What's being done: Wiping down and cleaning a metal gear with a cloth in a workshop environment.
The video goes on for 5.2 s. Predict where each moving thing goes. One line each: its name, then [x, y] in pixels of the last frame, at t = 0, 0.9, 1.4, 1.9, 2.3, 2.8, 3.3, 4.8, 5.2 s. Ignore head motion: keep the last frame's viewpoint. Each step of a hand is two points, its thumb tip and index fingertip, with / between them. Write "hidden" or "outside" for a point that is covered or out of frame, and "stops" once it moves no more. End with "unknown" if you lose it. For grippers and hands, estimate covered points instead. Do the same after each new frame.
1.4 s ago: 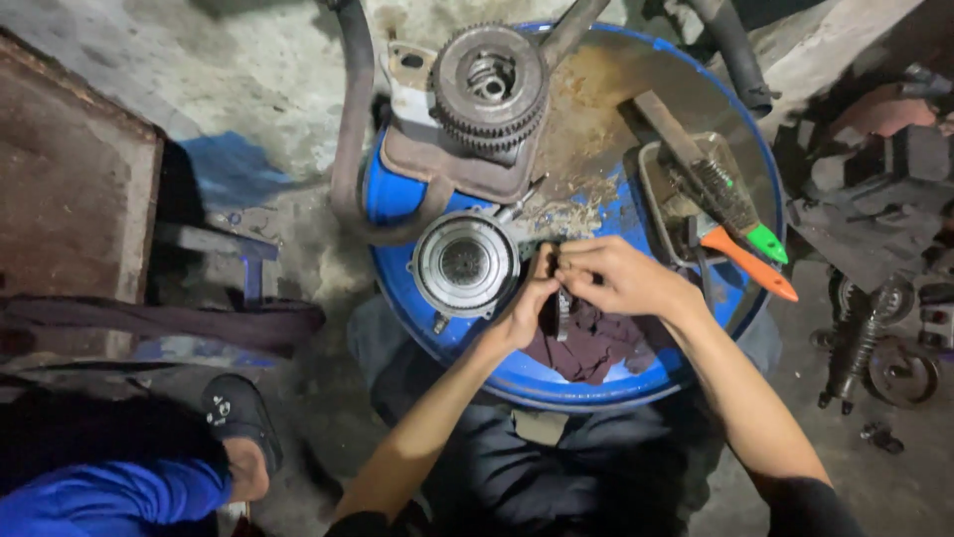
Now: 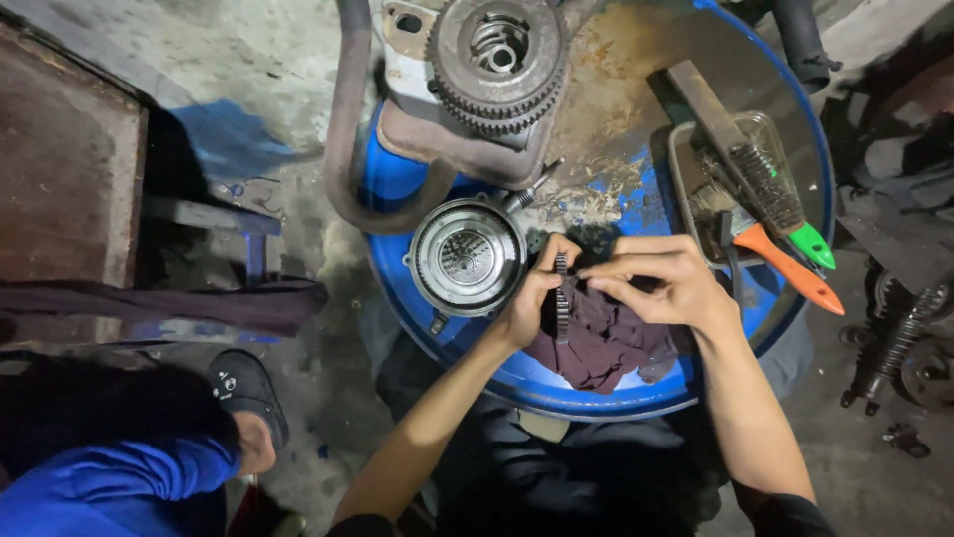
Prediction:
left hand: [561, 276]/[570, 266] [561, 274]/[570, 267] [551, 243]/[574, 265] [546, 246]/[576, 267] [542, 248]/[577, 269] [539, 254]/[576, 272] [544, 256]/[575, 270] stops

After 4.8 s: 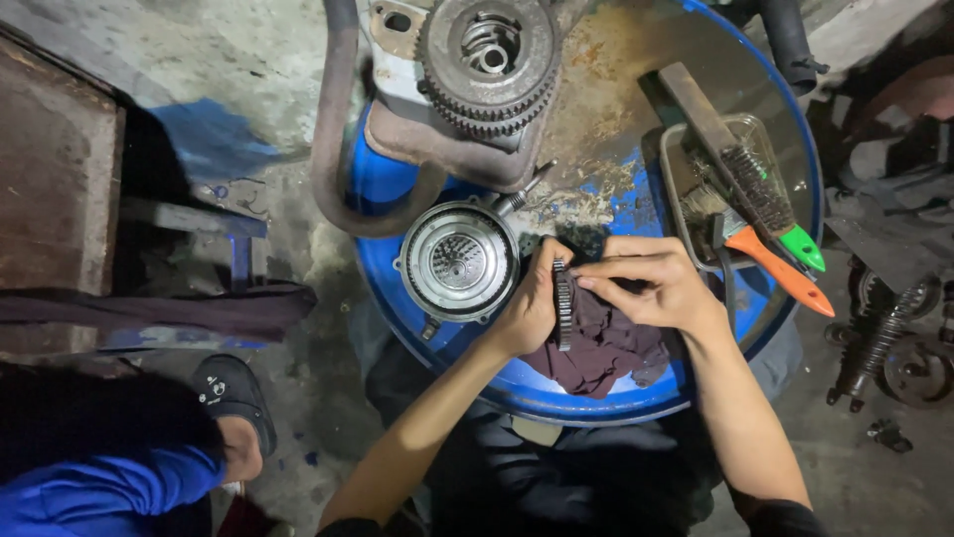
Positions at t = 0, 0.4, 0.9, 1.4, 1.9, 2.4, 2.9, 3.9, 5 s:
left hand: [541, 259]/[570, 269] [541, 261]/[570, 269] [535, 263]/[572, 267] [531, 264]/[567, 273] [540, 267]/[572, 271] [547, 264]/[571, 269] [603, 358]/[577, 247] [588, 335]/[582, 270] [584, 342]/[582, 269]
right hand: [580, 276]/[573, 277] [582, 279]/[575, 280] [583, 269]/[578, 269] [580, 274]/[574, 276] [598, 265]/[590, 263] [602, 269]/[599, 267] [590, 274]/[590, 272] [598, 281]/[602, 282] [600, 276]/[595, 282]

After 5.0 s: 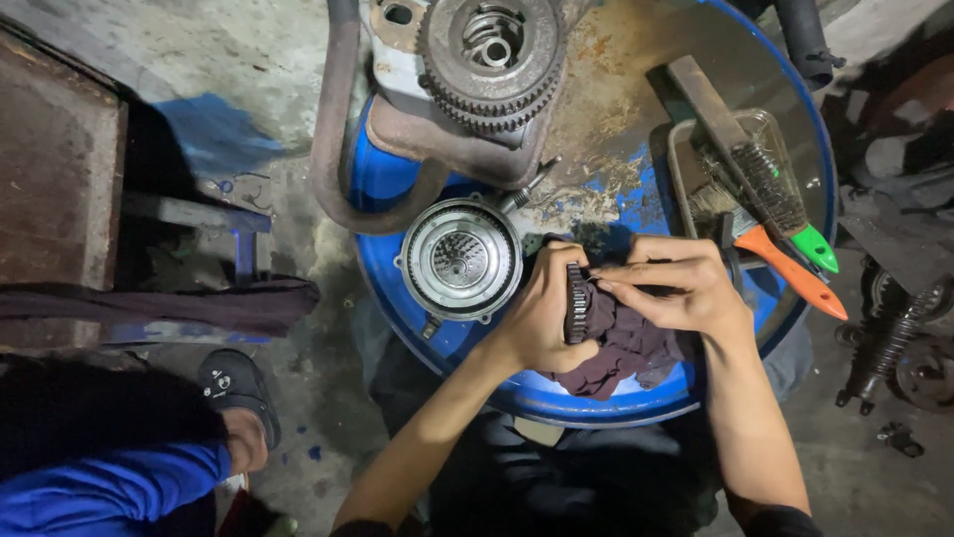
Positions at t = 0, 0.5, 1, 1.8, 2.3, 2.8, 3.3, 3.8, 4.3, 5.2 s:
right hand: [603, 277]/[597, 283] [600, 279]/[593, 285] [598, 271]/[598, 274] [602, 271]/[598, 272] [604, 267]/[603, 267] [604, 268]/[603, 269] [599, 270]/[593, 273] [592, 272]/[588, 274] [598, 262]/[594, 263] [593, 265]/[588, 270]

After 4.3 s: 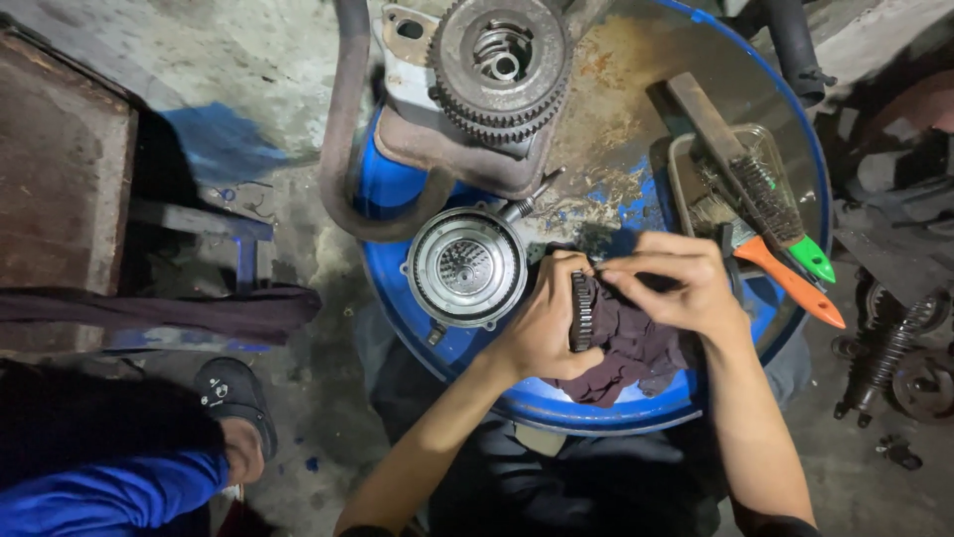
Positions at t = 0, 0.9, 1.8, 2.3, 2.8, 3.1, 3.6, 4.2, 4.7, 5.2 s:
small thin metal scraper blade: [596, 261] [587, 269] [587, 266] [585, 281] [606, 264] [602, 277] [610, 282] [606, 284] [597, 281] [592, 279]
left hand: [590, 351]/[590, 276] [591, 348]/[588, 272] [600, 349]/[583, 246] [590, 351]/[588, 270] [590, 344]/[585, 270] [593, 343]/[582, 268] stops
right hand: [603, 269]/[600, 270] [598, 272]/[593, 277] [601, 271]/[596, 276] [597, 287]/[596, 285] [618, 277]/[621, 272] [607, 283]/[609, 282] [616, 284]/[618, 283] [615, 288]/[616, 285] [605, 284]/[606, 283] [599, 280]/[600, 276]

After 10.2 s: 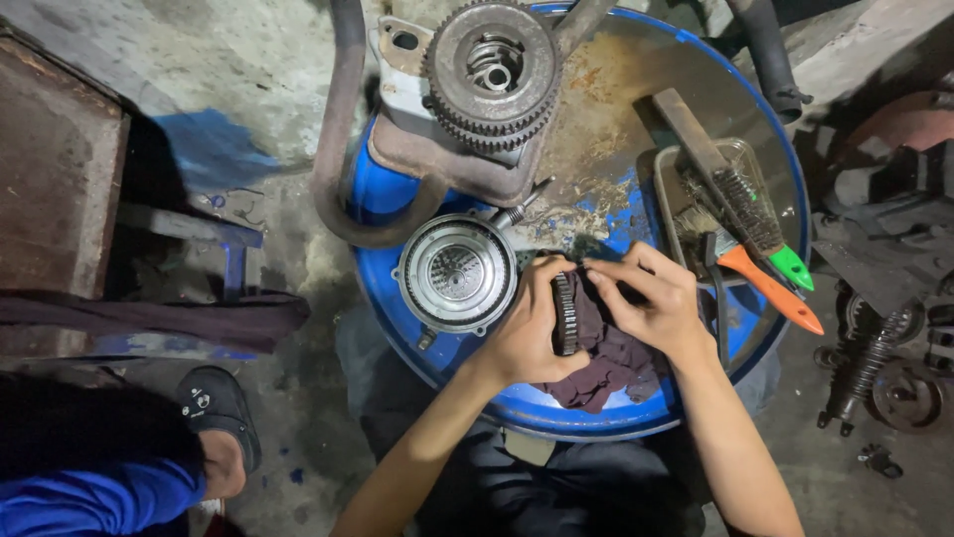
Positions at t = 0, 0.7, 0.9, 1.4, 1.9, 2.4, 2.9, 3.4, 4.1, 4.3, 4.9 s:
small thin metal scraper blade: [580, 264] [578, 273] [579, 266] [571, 278] [566, 284] [572, 286] [581, 282] [579, 281] [575, 281] [578, 279] [580, 273]
left hand: [581, 350]/[575, 264] [582, 351]/[572, 277] [581, 350]/[573, 265] [579, 352]/[572, 265] [577, 350]/[571, 276] [580, 342]/[577, 278] [588, 323]/[572, 277] stops
right hand: [595, 271]/[591, 270] [593, 275]/[586, 278] [595, 271]/[585, 271] [590, 280]/[582, 281] [580, 287]/[570, 286] [588, 292]/[575, 290] [597, 286]/[590, 284] [594, 284]/[590, 283] [590, 283]/[584, 284] [593, 283]/[585, 282] [593, 275]/[588, 275]

